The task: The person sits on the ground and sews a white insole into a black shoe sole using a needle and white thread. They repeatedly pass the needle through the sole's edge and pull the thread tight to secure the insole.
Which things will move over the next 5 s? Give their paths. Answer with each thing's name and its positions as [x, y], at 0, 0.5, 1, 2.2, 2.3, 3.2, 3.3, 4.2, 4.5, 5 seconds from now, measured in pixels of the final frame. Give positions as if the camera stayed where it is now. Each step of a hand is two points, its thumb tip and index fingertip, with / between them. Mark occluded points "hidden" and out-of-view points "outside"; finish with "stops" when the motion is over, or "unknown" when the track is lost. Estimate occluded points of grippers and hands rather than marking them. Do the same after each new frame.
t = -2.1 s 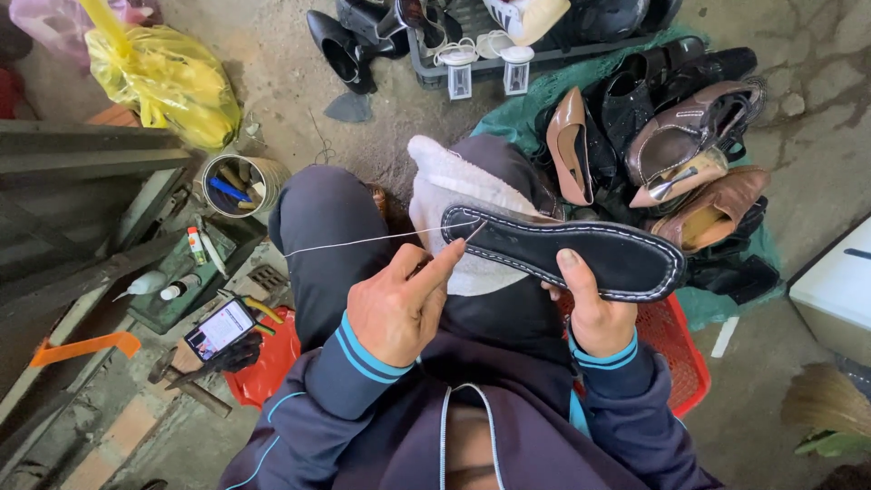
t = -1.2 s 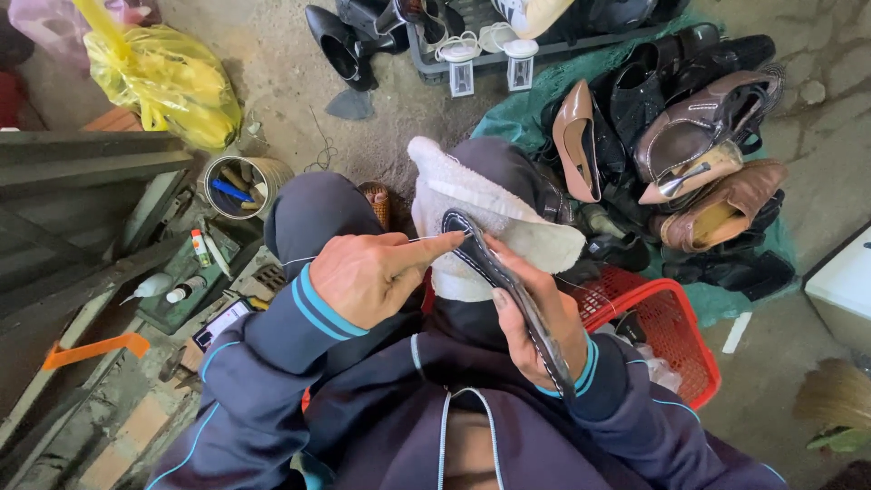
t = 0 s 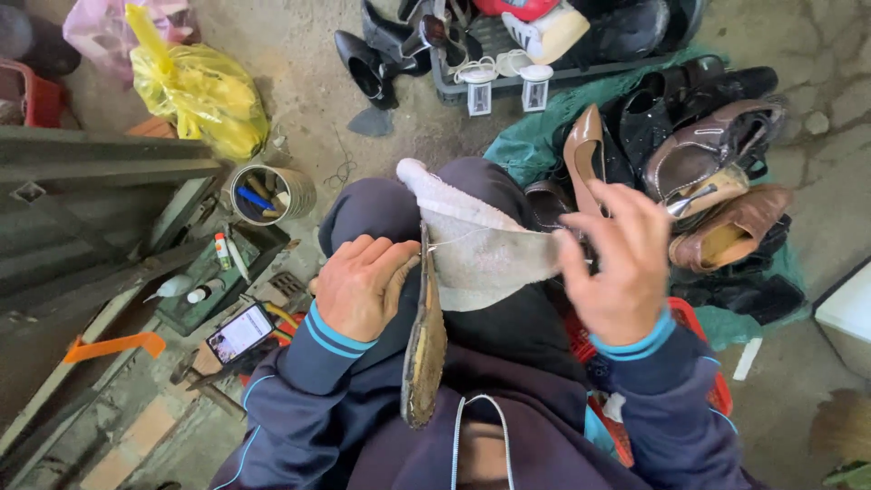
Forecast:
black shoe sole with white stitching: [426, 327] [432, 315] [434, 303] [423, 314] [421, 311] [486, 288] [488, 283] [466, 270] [431, 294] [436, 287]
sewing awl with hooked needle: [414, 252] [415, 251] [413, 249] [383, 275] [385, 272] [442, 334] [439, 320] [267, 374] [253, 327] [396, 262]
white thread: [470, 237] [439, 267] [434, 245] [407, 250] [406, 248] [402, 258] [401, 255] [372, 271] [365, 255] [428, 211]
left hand: [408, 258]/[413, 253] [408, 258]/[416, 253] [408, 252]/[410, 249] [409, 271]/[364, 281] [405, 268]/[368, 280] [446, 304]/[434, 317] [443, 291]/[427, 313] [312, 348]/[320, 364] [274, 313]/[262, 314] [381, 238]/[384, 238]
right hand: [557, 231]/[559, 228] [454, 296]/[454, 293] [446, 260]/[432, 235] [420, 466]/[425, 347] [384, 453]/[406, 334] [510, 327]/[494, 276] [513, 322]/[499, 274] [464, 337]/[473, 259] [688, 231]/[665, 212] [427, 240]/[423, 225]

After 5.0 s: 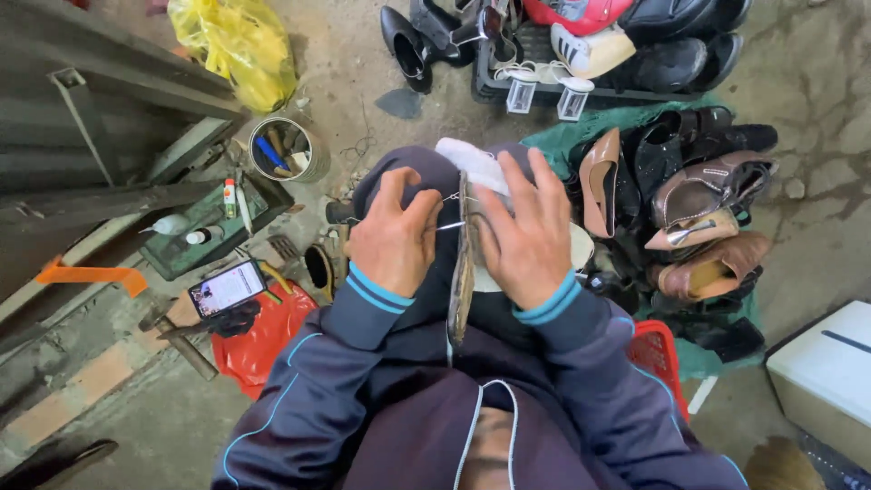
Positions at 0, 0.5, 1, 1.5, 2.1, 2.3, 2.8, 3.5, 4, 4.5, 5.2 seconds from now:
black shoe sole with white stitching: [463, 265] [468, 269] [502, 263] [515, 262] [572, 270] [575, 271] [575, 276] [544, 288] [542, 282] [541, 277] [495, 289]
sewing awl with hooked needle: [442, 227] [458, 258] [482, 259] [488, 257] [463, 214] [518, 234] [538, 230] [520, 223] [526, 219] [519, 221] [475, 218]
white thread: [449, 199] [388, 235] [388, 235] [388, 235] [388, 235] [388, 235] [388, 235] [388, 235] [388, 235] [388, 235] [492, 265]
left hand: [434, 200]/[433, 202] [452, 236]/[457, 223] [471, 245]/[479, 223] [475, 248]/[484, 223] [440, 258]/[456, 218] [483, 262]/[508, 238] [504, 257]/[530, 241] [480, 239]/[519, 221] [490, 229]/[530, 217] [487, 233]/[529, 217] [444, 239]/[478, 219]
right hand: [481, 210]/[480, 195] [497, 386]/[503, 256] [514, 367]/[529, 275] [483, 333]/[514, 282] [600, 282]/[597, 293] [604, 277]/[604, 285] [604, 285]/[611, 279] [570, 265]/[575, 232] [562, 264]/[567, 226] [556, 267]/[560, 229] [505, 292]/[505, 240]

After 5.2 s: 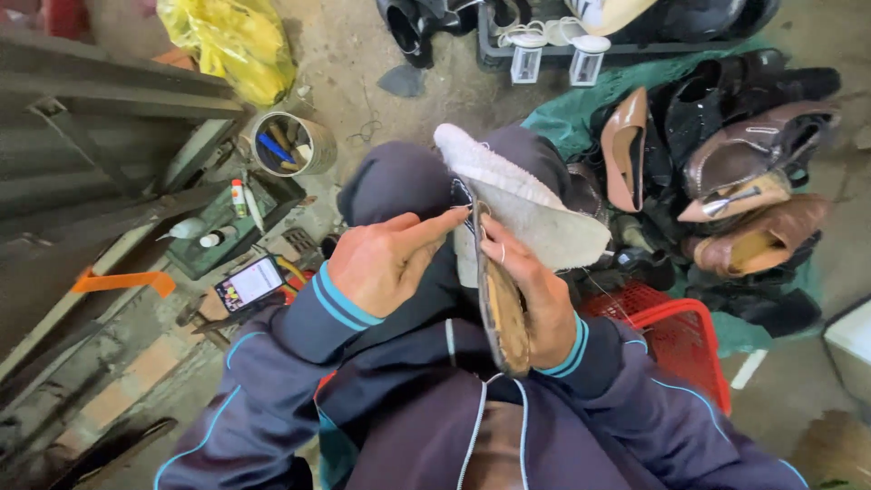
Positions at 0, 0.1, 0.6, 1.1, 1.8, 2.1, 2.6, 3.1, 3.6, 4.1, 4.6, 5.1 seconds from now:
black shoe sole with white stitching: [495, 283] [494, 284] [503, 263] [438, 284] [460, 276] [463, 276] [464, 272] [447, 275] [462, 272] [495, 264] [560, 270] [560, 268]
sewing awl with hooked needle: [463, 214] [457, 216] [469, 198] [433, 209] [447, 208] [448, 207] [422, 218] [388, 236] [444, 240] [438, 289] [482, 231] [499, 246]
white thread: [501, 250] [496, 256] [495, 246] [455, 207] [472, 224] [463, 206] [449, 213] [425, 225] [454, 207] [455, 224] [489, 205] [368, 250]
left hand: [431, 238]/[466, 215] [425, 240]/[457, 217] [438, 215]/[465, 200] [416, 216]/[426, 212] [429, 210]/[436, 212] [435, 211]/[440, 213] [444, 229]/[407, 232] [416, 249]/[370, 264] [434, 233]/[436, 223] [463, 261]/[454, 270] [470, 211]/[475, 200] [481, 233]/[488, 230]
right hand: [492, 297]/[491, 240] [483, 299]/[484, 240] [494, 285]/[489, 224] [516, 279]/[509, 245] [504, 247]/[491, 249] [480, 217]/[464, 200] [489, 221]/[474, 183] [496, 299]/[492, 304] [453, 347]/[459, 277] [529, 298]/[514, 248] [611, 286]/[592, 239] [617, 284]/[601, 237]

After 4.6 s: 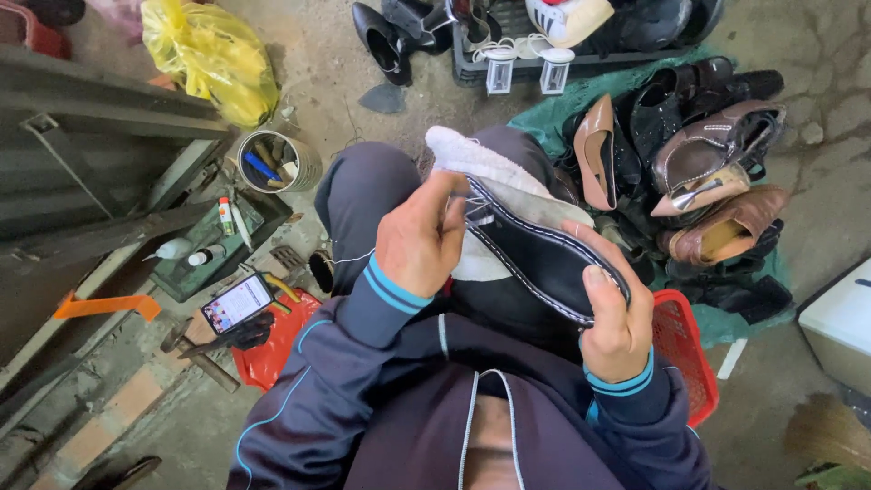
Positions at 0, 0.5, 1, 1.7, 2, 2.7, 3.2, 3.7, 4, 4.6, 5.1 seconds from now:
black shoe sole with white stitching: [544, 252] [544, 250] [461, 251] [441, 269] [459, 268] [506, 250] [515, 247] [564, 237] [570, 236] [567, 245] [490, 249]
sewing awl with hooked needle: [470, 223] [486, 238] [234, 317] [419, 245] [440, 255] [473, 257] [478, 260] [464, 232] [489, 226] [490, 222] [455, 218]
white thread: [474, 204] [361, 255] [356, 253] [345, 225] [377, 234] stops
left hand: [457, 206]/[461, 194] [468, 227]/[475, 224] [268, 300]/[258, 314] [401, 227]/[408, 224] [438, 241]/[409, 192] [451, 255]/[459, 219] [456, 257]/[464, 220] [435, 277]/[451, 243] [458, 261]/[482, 235] [456, 258]/[484, 229] [411, 242]/[449, 219]
right hand: [593, 260]/[571, 221] [598, 258]/[579, 218] [525, 308]/[515, 229] [454, 221]/[457, 220] [483, 349]/[489, 302] [548, 356]/[531, 262] [499, 271]/[501, 268] [569, 239]/[561, 241] [575, 246]/[573, 232] [564, 263]/[574, 232] [496, 260]/[487, 223]

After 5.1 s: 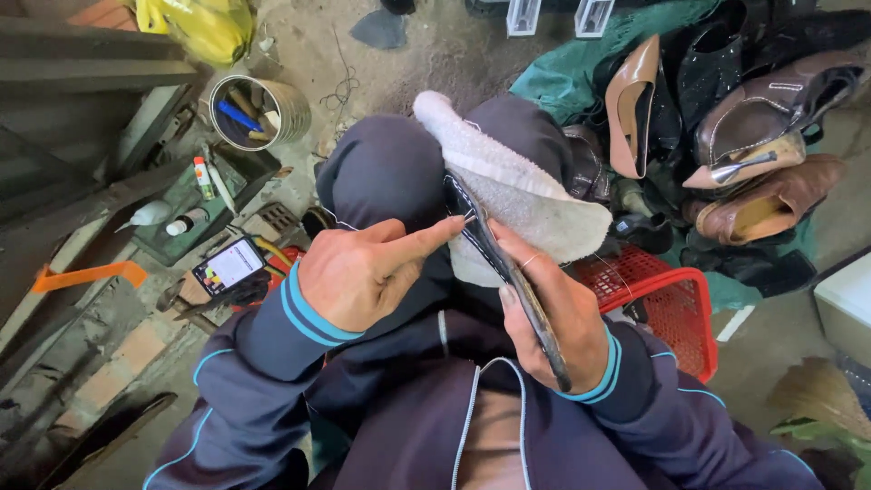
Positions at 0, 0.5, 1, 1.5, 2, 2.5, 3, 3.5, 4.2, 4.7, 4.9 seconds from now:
black shoe sole with white stitching: [504, 272] [508, 272] [458, 282] [476, 284] [506, 252] [445, 280] [478, 266] [509, 275] [512, 268] [478, 280] [458, 283]
sewing awl with hooked needle: [463, 222] [469, 217] [442, 215] [450, 214] [402, 228] [359, 242] [413, 237] [468, 258] [457, 219] [432, 224] [422, 225]
white thread: [340, 222] [524, 254] [498, 210] [481, 235] [340, 203] [394, 203] [415, 207] [391, 192] [361, 183] [352, 200] [380, 190]
left hand: [409, 249]/[455, 223] [427, 240]/[473, 213] [414, 239]/[431, 218] [437, 231]/[440, 232] [451, 211]/[455, 203] [405, 260]/[352, 243] [465, 260]/[394, 248] [458, 246]/[439, 256] [453, 215]/[446, 217] [234, 283]/[243, 292] [273, 259]/[257, 232]
right hand: [509, 287]/[502, 239] [500, 290]/[497, 236] [552, 223]/[565, 201] [510, 259]/[498, 255] [503, 230]/[492, 179] [504, 235]/[501, 204] [534, 407]/[554, 335] [523, 303]/[514, 245] [536, 299]/[529, 257] [449, 326]/[483, 224] [584, 274]/[569, 226]

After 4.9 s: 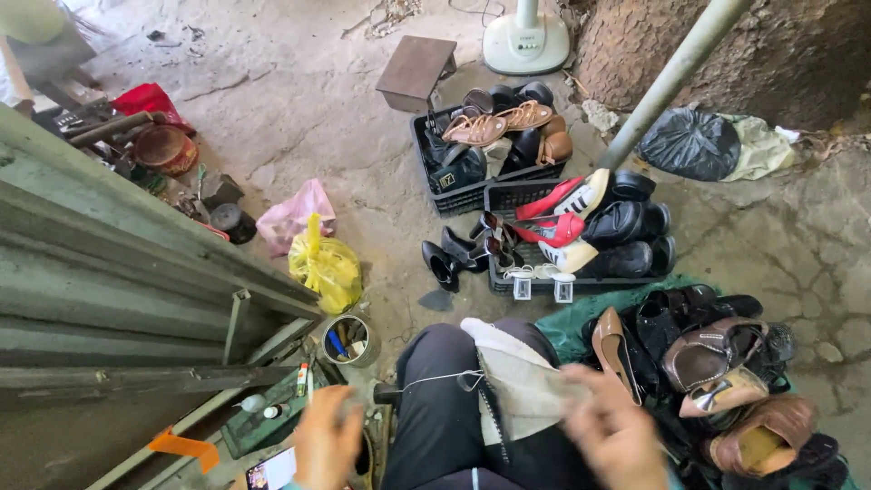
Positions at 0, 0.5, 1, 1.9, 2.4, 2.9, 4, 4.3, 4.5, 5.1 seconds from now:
black shoe sole with white stitching: [493, 415] [479, 414] [486, 414] [512, 416] [530, 413] [557, 392] [576, 407] [576, 391] [561, 393] [508, 399]
sewing awl with hooked needle: [467, 391] [450, 397] [461, 404] [498, 427] [498, 413] [424, 392] [529, 378] [531, 376] [519, 379] hidden
white thread: [435, 378] [410, 385] [416, 385] [434, 379] stops
left hand: [361, 408]/[357, 387] [461, 398]/[463, 392] [472, 409]/[477, 391] [490, 421]/[500, 404] [501, 412]/[506, 396] [430, 393]/[431, 368] [502, 401]/[522, 386] [501, 401]/[525, 383] [489, 405]/[514, 378] [470, 386]/[492, 371]
right hand: [573, 401]/[559, 375] [498, 387]/[497, 368] [570, 380]/[560, 406] [524, 460]/[523, 419] [541, 436]/[543, 426] [596, 400]/[584, 419] [626, 427]/[616, 415] [595, 402]/[597, 389] [564, 412]/[575, 382] [494, 403]/[502, 370]

